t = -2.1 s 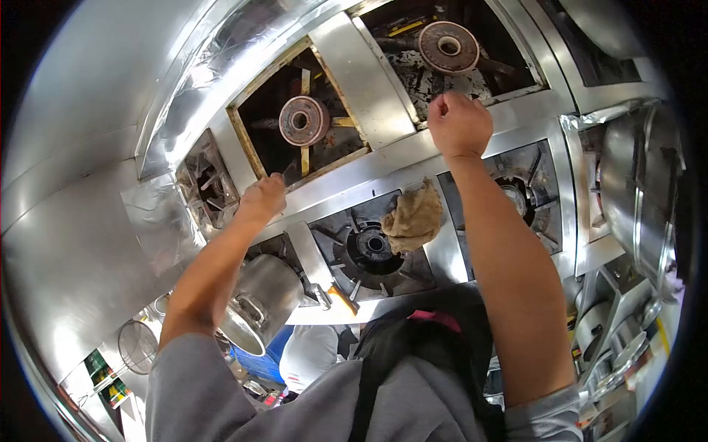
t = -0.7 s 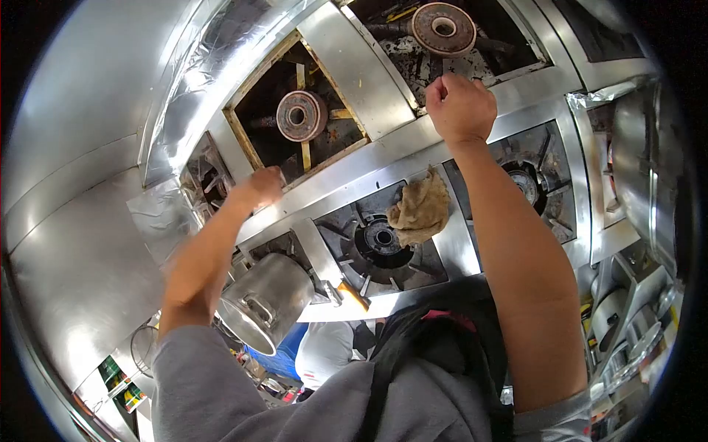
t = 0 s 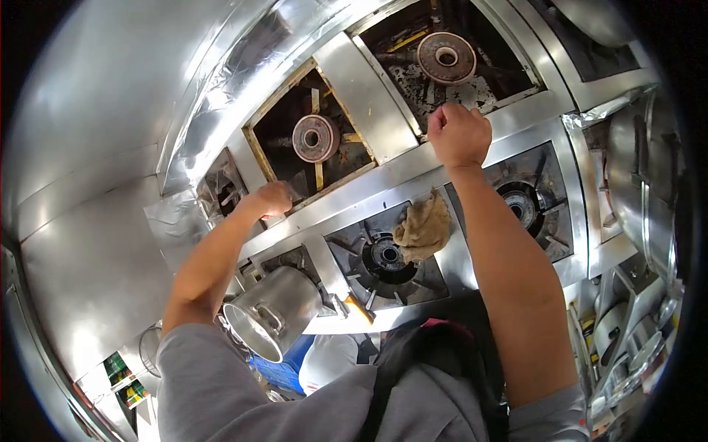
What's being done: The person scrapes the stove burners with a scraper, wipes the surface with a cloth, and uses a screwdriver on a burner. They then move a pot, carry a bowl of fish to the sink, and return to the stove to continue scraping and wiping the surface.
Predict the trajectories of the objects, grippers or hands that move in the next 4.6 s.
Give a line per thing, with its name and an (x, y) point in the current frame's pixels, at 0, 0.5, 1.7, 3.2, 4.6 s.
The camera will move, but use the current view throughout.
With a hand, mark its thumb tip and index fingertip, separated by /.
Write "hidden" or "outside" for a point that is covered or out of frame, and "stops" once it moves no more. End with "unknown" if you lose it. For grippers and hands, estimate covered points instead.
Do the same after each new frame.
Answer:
metal scraper with black and yellow handle: (292, 190) (287, 188) (303, 192) (345, 192) (249, 149)
left hand: (280, 202)/(280, 203) (279, 201)/(280, 189) (307, 191)/(295, 194) (359, 175)/(351, 192) (253, 144)/(250, 156)

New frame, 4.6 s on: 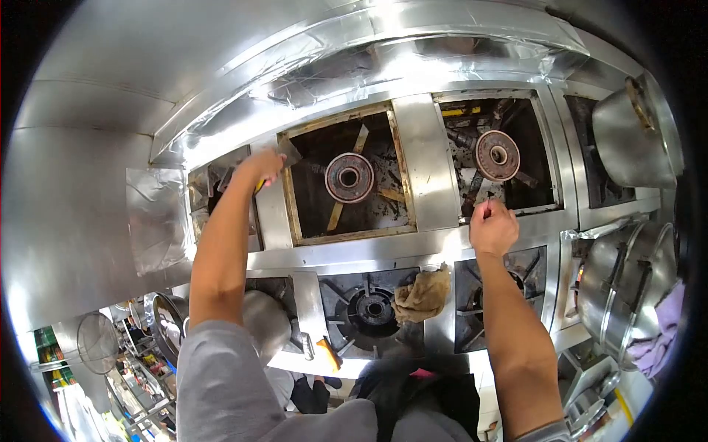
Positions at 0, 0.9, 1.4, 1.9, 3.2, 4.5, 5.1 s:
metal scraper with black and yellow handle: (279, 159) (274, 148) (274, 145) (290, 143) (309, 145) (281, 143) (300, 139)
left hand: (286, 156)/(276, 168) (277, 149)/(268, 143) (283, 159)/(269, 150) (297, 152)/(284, 140) (299, 131)/(281, 141) (286, 155)/(278, 145) (302, 146)/(294, 144)

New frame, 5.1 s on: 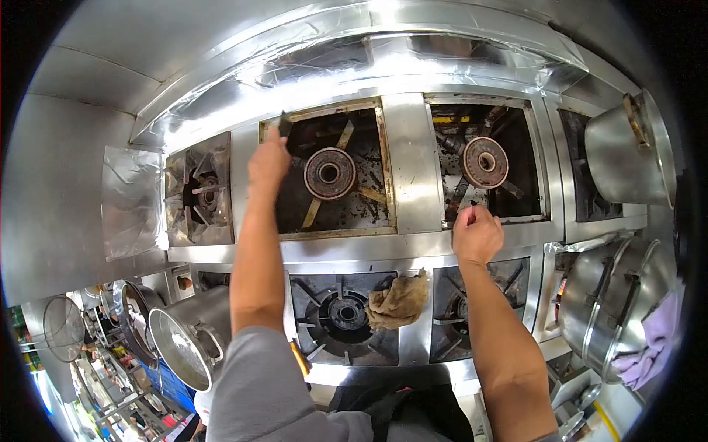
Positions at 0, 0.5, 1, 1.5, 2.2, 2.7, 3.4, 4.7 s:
metal scraper with black and yellow handle: (283, 129) (278, 127) (272, 129) (335, 115) (332, 118) (337, 114) (329, 114) (365, 101)
left hand: (284, 136)/(276, 134) (284, 128)/(274, 133) (284, 138)/(270, 135) (343, 128)/(327, 124) (337, 132)/(323, 126) (341, 125)/(322, 119) (338, 129)/(319, 122) (360, 110)/(354, 101)

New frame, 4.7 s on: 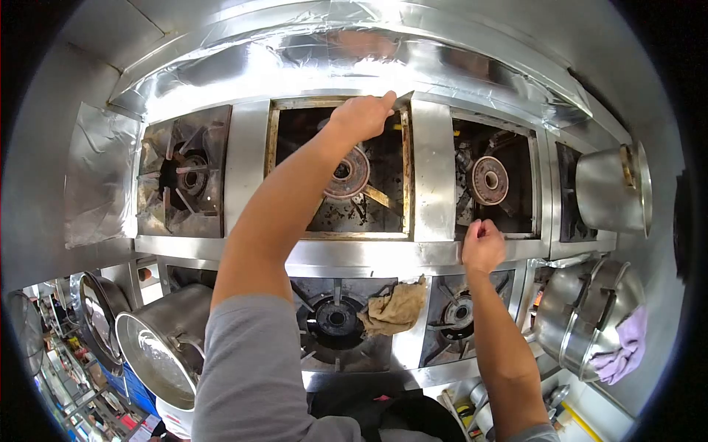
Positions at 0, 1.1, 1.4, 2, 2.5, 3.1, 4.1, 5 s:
metal scraper with black and yellow handle: (396, 102) (401, 111) (403, 108) (331, 120) (313, 239) (321, 390) (241, 438) (120, 378)
brown cloth: (394, 308) (394, 308) (394, 308) (394, 308) (394, 308) (395, 310) (389, 324) (389, 324)
left hand: (390, 110)/(384, 99) (388, 129)/(392, 116) (394, 127)/(394, 117) (334, 134)/(322, 123) (313, 238)/(320, 210) (332, 395)/(328, 386) outside/(237, 436) (127, 383)/(117, 375)
right hand: (478, 220)/(479, 232) (476, 220)/(478, 232) (477, 220)/(478, 232) (479, 219)/(479, 228) (483, 223)/(482, 231) (417, 331)/(419, 326) (418, 207)/(428, 205) (277, 396)/(283, 396)

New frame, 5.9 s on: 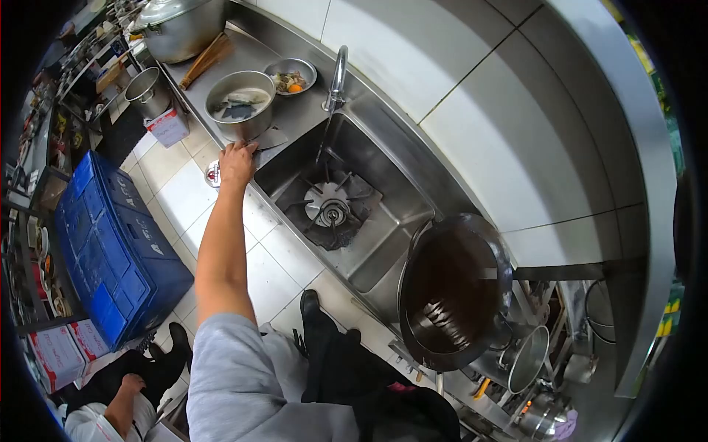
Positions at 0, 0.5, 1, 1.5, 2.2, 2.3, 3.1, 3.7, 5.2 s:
metal scraper with black and yellow handle: (261, 144) (248, 152) (248, 152) (248, 152) (248, 152) (248, 152) hidden hidden hidden
steel bowl of soapy water: (240, 104) (241, 104) (241, 102) (243, 96) (343, 360) (352, 377) (486, 414) (529, 356) (527, 356)
left hand: (246, 156)/(255, 142) (221, 113)/(219, 126) (218, 106)/(218, 112) (209, 116)/(211, 116) (315, 381)/(314, 380) (326, 394)/(327, 397) (472, 420)/(470, 424) (521, 364)/(518, 364) (483, 376)/(479, 372)
right hand: (435, 432)/(430, 432) (446, 433)/(439, 432) (433, 424)/(431, 427) (436, 420)/(434, 422) (449, 433)/(447, 435) (449, 438)/(447, 440) (520, 387)/(524, 384) (523, 391)/(526, 388) (479, 394)/(476, 397)

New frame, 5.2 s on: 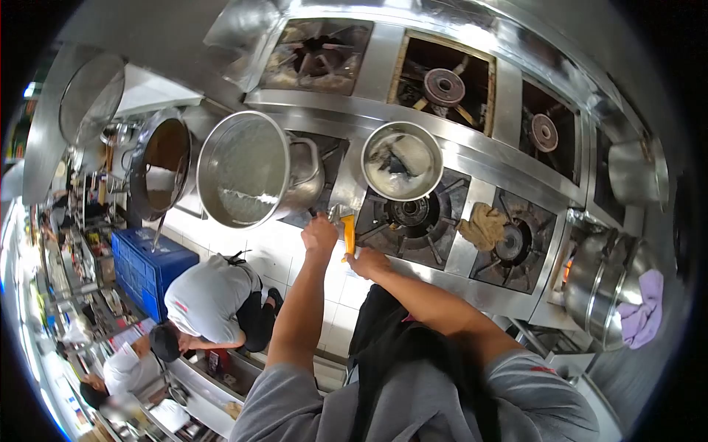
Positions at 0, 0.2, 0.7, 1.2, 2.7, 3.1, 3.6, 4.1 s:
steel cleaver: (334, 214) (333, 221) (328, 302) outside hidden hidden hidden hidden
steel wool scrubber: (386, 158) (386, 158) (386, 158) (386, 158) (386, 158) (386, 158) (378, 154) (404, 164)
left hand: (333, 221)/(322, 217) (338, 225)/(324, 224) (321, 340)/(318, 336) outside outside (337, 380)/(336, 372) (381, 153)/(378, 155) (385, 169)/(383, 162)
right hand: (345, 252)/(362, 260) (346, 249)/(350, 262) (374, 273)/(370, 270) (435, 288)/(435, 285) (472, 336)/(471, 336) (475, 305)/(473, 300) (455, 214)/(450, 212) (423, 161)/(427, 137)

